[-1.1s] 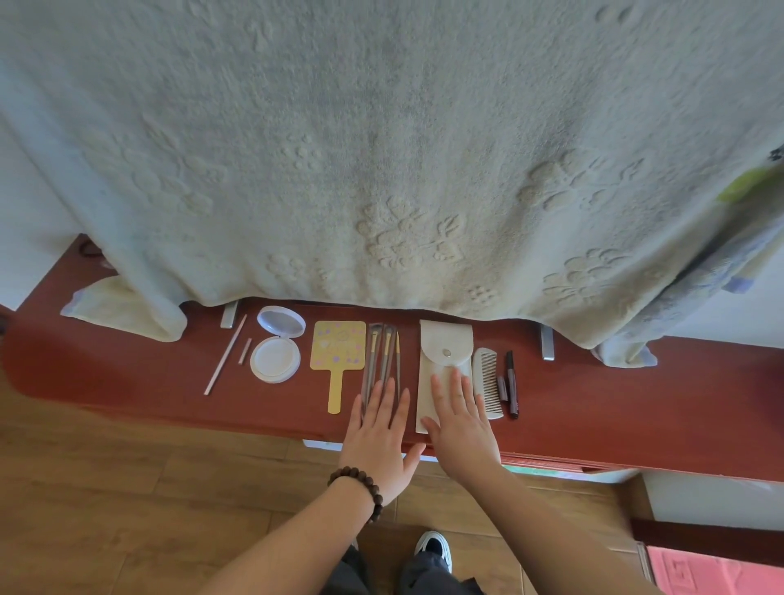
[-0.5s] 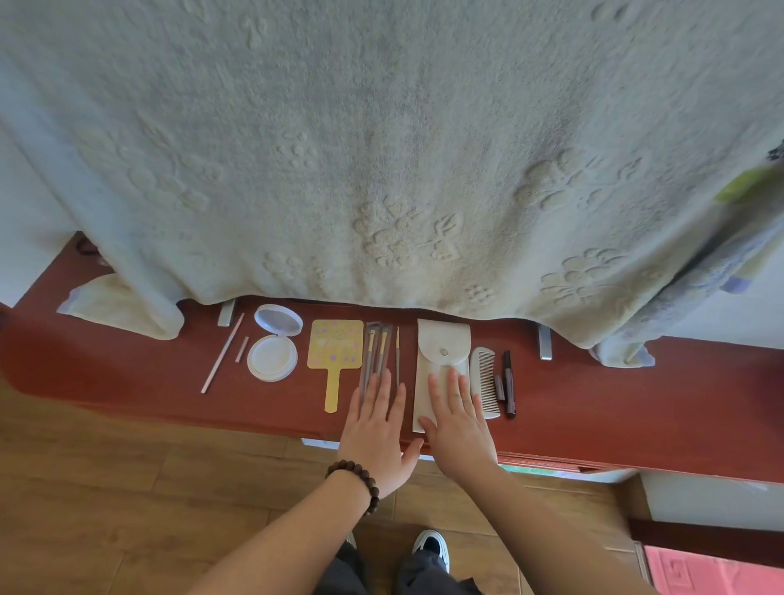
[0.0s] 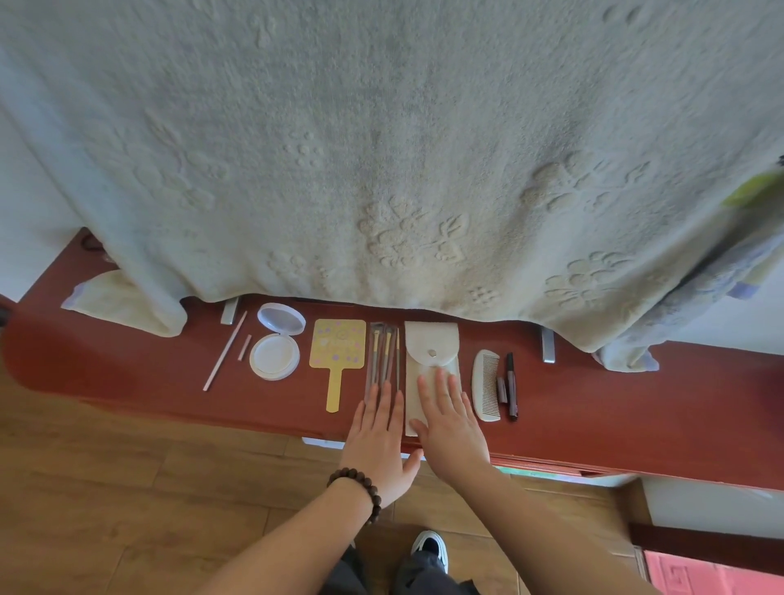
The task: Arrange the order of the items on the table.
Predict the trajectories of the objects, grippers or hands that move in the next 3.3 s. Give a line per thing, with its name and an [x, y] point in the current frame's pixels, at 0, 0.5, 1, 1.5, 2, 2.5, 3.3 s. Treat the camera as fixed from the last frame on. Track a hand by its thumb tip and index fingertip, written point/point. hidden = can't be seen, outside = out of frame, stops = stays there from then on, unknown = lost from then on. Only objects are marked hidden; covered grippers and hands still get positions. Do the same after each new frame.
white comb: [486, 385] [486, 385] [482, 374] [475, 374] [475, 383] stops
left hand: [424, 442]/[400, 384] [415, 438]/[393, 383] [447, 447]/[432, 387] [447, 444]/[431, 386] [323, 414]/[298, 377] [267, 413]/[255, 360] [237, 404]/[208, 358]
right hand: [414, 411]/[426, 368] [407, 406]/[423, 365] [448, 409]/[470, 378] [450, 407]/[472, 373] [348, 405]/[358, 366] [302, 388]/[324, 348] [274, 367]/[306, 334]

